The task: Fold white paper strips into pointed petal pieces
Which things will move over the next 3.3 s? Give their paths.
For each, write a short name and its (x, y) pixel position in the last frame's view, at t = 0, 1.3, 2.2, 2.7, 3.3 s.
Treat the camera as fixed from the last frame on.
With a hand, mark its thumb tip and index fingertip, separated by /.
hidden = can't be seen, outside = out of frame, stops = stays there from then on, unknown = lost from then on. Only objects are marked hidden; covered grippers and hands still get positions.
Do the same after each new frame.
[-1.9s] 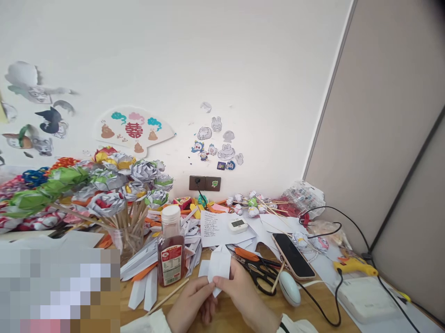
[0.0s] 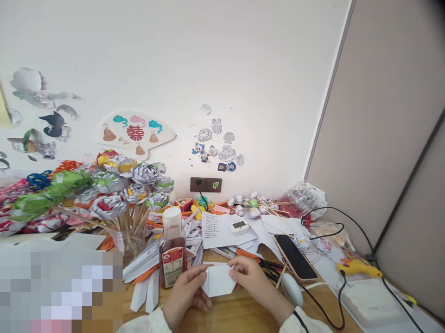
left hand: (212, 270)/(213, 266) (213, 268)/(208, 279) (217, 273)/(213, 282) (217, 276)/(214, 282) (218, 277)/(212, 286)
right hand: (228, 272)/(227, 268) (229, 271)/(223, 272) (226, 276)/(220, 277) stops

